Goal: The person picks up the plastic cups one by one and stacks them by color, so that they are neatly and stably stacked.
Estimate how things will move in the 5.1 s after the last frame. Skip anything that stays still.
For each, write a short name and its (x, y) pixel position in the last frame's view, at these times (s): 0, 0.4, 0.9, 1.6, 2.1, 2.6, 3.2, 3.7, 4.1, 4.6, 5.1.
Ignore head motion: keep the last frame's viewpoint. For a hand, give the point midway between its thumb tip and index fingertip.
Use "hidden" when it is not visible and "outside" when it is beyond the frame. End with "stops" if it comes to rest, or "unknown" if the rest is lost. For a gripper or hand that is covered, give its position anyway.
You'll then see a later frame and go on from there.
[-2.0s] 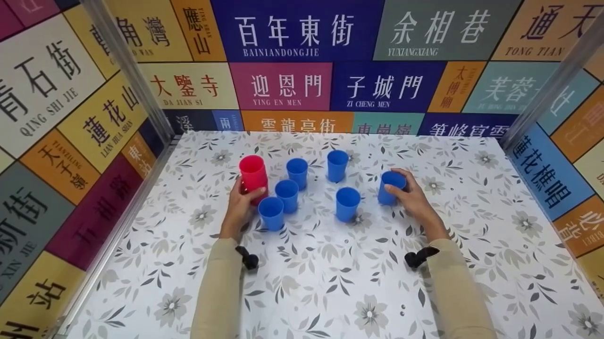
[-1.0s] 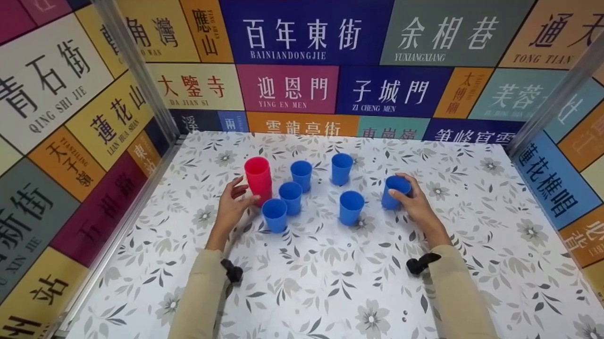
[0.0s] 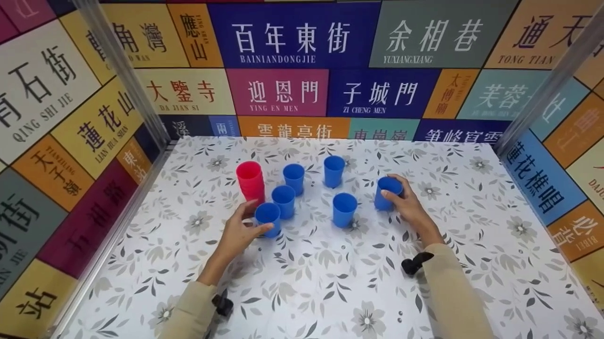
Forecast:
blue plastic cup: (268, 218) (268, 219) (269, 221) (293, 212) (304, 198) (334, 187) (360, 174) (375, 168) (391, 167) (394, 175) (392, 186)
left hand: (271, 207) (273, 209) (276, 211) (299, 201) (312, 187) (341, 177) (369, 161) (382, 154) (398, 154) (401, 163) (399, 164)

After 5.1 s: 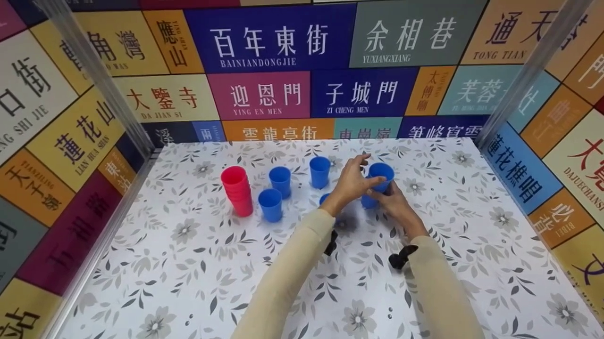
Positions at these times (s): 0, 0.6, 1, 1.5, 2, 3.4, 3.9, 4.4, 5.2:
blue plastic cup: (327, 202) (327, 202) (327, 202) (327, 202) (329, 211) (333, 204) (347, 188) (360, 175) (379, 162)
left hand: (383, 162) (376, 161) (354, 163) (340, 187) (337, 199) (342, 190) (356, 174) (368, 161) (388, 148)

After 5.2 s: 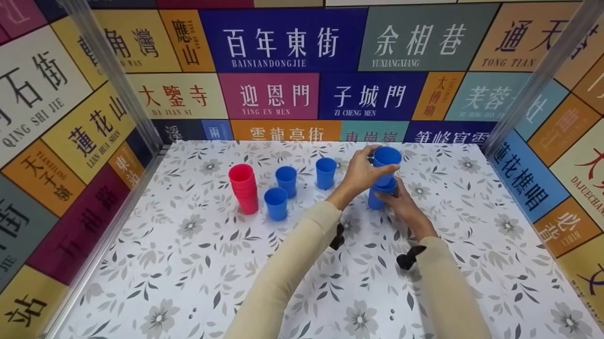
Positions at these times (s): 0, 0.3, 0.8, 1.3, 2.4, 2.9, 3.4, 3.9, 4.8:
blue plastic cup: (385, 165) (389, 167) (388, 173) (384, 183) stops
left hand: (395, 151) (398, 153) (395, 159) (381, 152) (308, 160) (283, 176) (278, 186) (281, 192) (286, 193)

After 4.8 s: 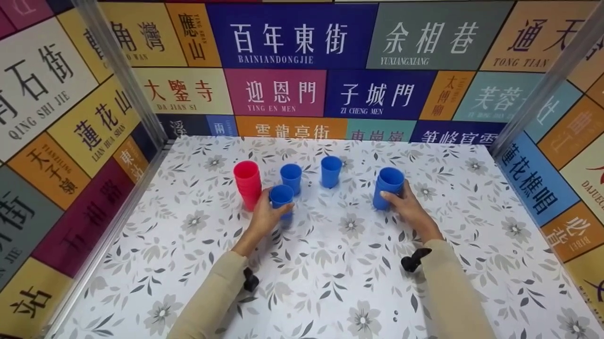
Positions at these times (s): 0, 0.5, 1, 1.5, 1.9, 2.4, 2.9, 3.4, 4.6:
blue plastic cup: (281, 200) (301, 189) (317, 177) (332, 171) (347, 167) (373, 156) (389, 158) (394, 166) (391, 179)
left hand: (290, 191) (309, 180) (325, 168) (342, 159) (357, 155) (382, 144) (400, 146) (402, 153) (350, 148)

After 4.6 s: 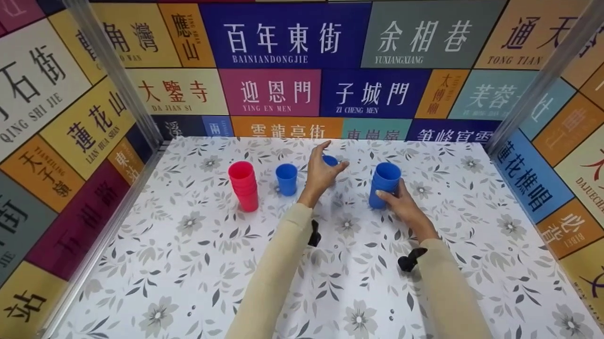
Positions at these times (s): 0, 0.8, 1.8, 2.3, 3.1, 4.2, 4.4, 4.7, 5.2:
blue plastic cup: (328, 168) (327, 170) (346, 166) (360, 154) (390, 150) (389, 173) stops
left hand: (345, 148) (334, 159) (353, 152) (368, 140) (398, 135) (385, 151) (373, 152) (355, 152) (327, 149)

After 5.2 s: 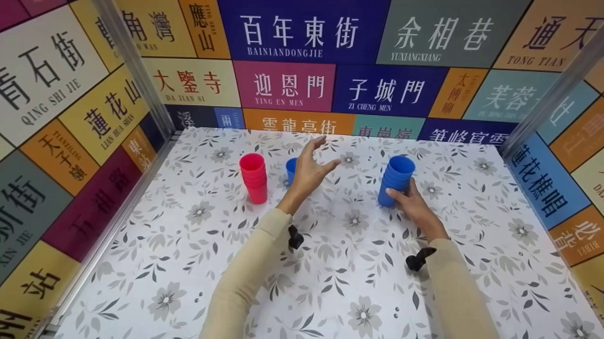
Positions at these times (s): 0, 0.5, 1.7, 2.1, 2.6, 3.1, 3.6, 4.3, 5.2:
blue plastic cup: (292, 170) (292, 170) (296, 173) (297, 171) (312, 160) (330, 152) (362, 146) (399, 148) (401, 166)
left hand: (339, 145) (315, 152) (302, 162) (305, 161) (320, 149) (339, 139) (371, 133) (409, 135) (414, 144)

